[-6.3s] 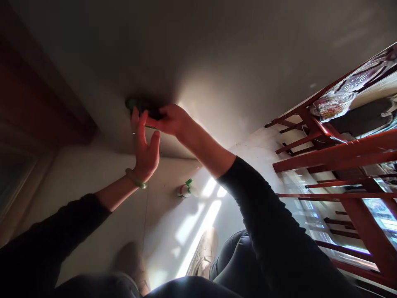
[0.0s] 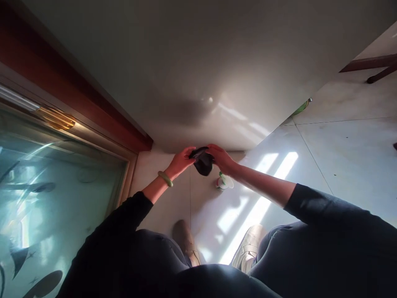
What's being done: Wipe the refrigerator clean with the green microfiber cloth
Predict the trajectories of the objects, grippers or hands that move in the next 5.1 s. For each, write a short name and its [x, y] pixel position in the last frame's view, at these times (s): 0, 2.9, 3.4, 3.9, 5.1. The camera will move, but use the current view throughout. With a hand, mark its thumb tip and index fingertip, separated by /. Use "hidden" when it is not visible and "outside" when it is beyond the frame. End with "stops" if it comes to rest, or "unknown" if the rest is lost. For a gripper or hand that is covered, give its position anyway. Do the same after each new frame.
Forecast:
green and dark gray microfiber cloth: [202, 160] [158, 112] [169, 100] [209, 130] [177, 130]
left hand: [195, 159]/[196, 149] [157, 124]/[153, 117] [178, 108]/[171, 97] [208, 137]/[216, 137] [176, 137]/[177, 132]
right hand: [204, 150]/[204, 150] [156, 114]/[153, 114] [199, 149]/[196, 147] [214, 164]/[209, 165] [205, 166]/[204, 168]

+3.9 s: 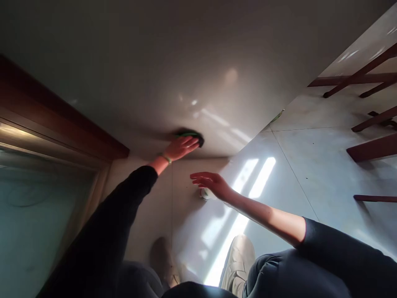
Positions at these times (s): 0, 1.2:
green and dark gray microfiber cloth: [190, 137] [156, 137]
left hand: [189, 145]/[198, 145] [155, 145]/[157, 139]
right hand: [195, 178]/[190, 178] [185, 178]/[185, 180]

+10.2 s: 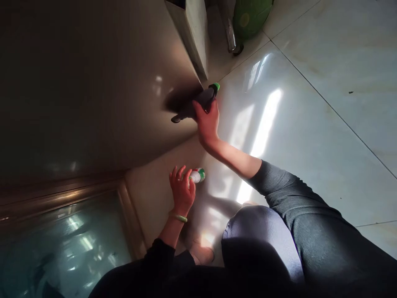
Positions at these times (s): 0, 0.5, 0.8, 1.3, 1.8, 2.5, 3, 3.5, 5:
green and dark gray microfiber cloth: [194, 114] [161, 88] [195, 118] [190, 114] [167, 92] [191, 133] hidden hidden hidden
left hand: [190, 179]/[191, 171] [191, 179]/[193, 171] [191, 179]/[193, 171] [191, 179]/[194, 171] [191, 179]/[193, 171] [192, 180]/[193, 171] [191, 179]/[194, 171] [191, 179]/[194, 171] outside

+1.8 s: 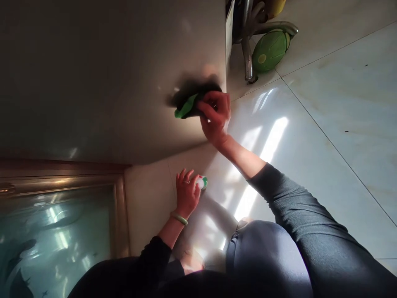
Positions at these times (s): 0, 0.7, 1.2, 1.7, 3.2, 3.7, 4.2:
green and dark gray microfiber cloth: [195, 100] [202, 141] hidden hidden hidden hidden hidden
gray lower refrigerator door: [124, 83] [124, 83] [124, 83] [124, 83] [124, 83] [67, 85] [47, 114]
left hand: [196, 183]/[199, 176] [197, 184]/[199, 176] [196, 183]/[199, 176] [196, 184]/[199, 177] outside outside unknown
right hand: [204, 109]/[194, 108] [202, 135]/[202, 132] unknown

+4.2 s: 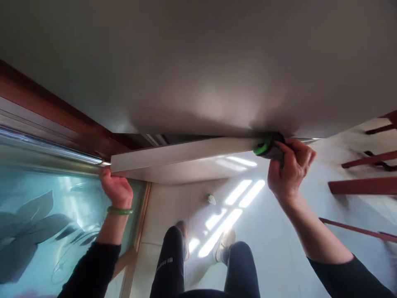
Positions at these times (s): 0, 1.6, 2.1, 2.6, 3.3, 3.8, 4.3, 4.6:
green and dark gray microfiber cloth: [270, 147] [168, 236] [141, 257] [138, 270] [133, 291] outside [142, 263] [138, 266]
gray lower refrigerator door: [202, 161] hidden [235, 182] [243, 181] [243, 179] [243, 183] [248, 183] [246, 185]
right hand: [276, 160]/[273, 142] [172, 247]/[158, 235] [136, 279]/[128, 262] [133, 290]/[125, 275] outside/[128, 291] [150, 296]/[147, 274] [146, 290]/[139, 275] [140, 295]/[136, 278]

